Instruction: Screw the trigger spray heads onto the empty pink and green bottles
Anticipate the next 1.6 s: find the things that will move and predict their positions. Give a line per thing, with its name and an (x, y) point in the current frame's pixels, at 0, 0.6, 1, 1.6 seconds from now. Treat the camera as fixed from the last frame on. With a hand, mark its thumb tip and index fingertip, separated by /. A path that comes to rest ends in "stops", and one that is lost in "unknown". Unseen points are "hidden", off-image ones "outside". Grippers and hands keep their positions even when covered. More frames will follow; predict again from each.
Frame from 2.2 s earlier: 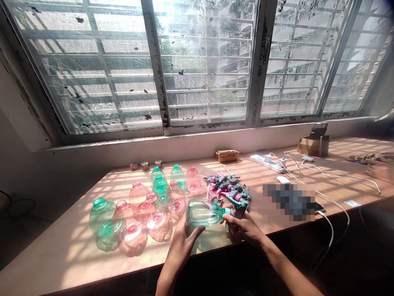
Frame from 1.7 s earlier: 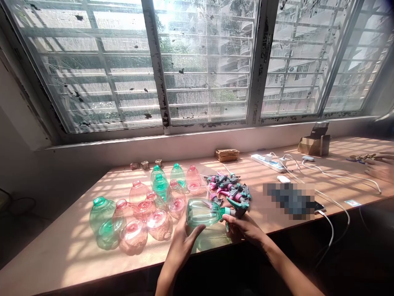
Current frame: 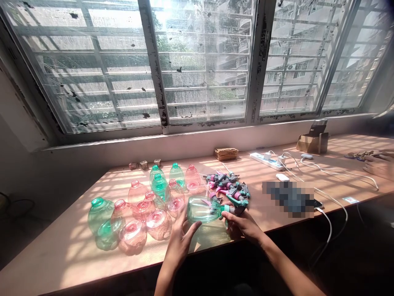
left hand: (198, 220)/(191, 203) (195, 219)/(190, 207) (194, 218)/(190, 217) (193, 219)/(186, 204)
right hand: (223, 212)/(222, 210) (223, 212)/(225, 220) (225, 210)/(227, 215) (223, 213)/(232, 229)

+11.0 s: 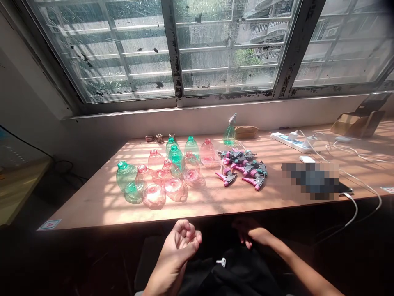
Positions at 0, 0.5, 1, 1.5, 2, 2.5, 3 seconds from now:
white earbud: (222, 262) (222, 262) (224, 266) (224, 267) (223, 269) stops
left hand: (202, 241)/(188, 232) (218, 252)/(221, 256) (225, 262)/(224, 256) (226, 273)/(227, 270) (226, 274)/(227, 263) (222, 266)/(226, 269) (225, 267)/(227, 269)

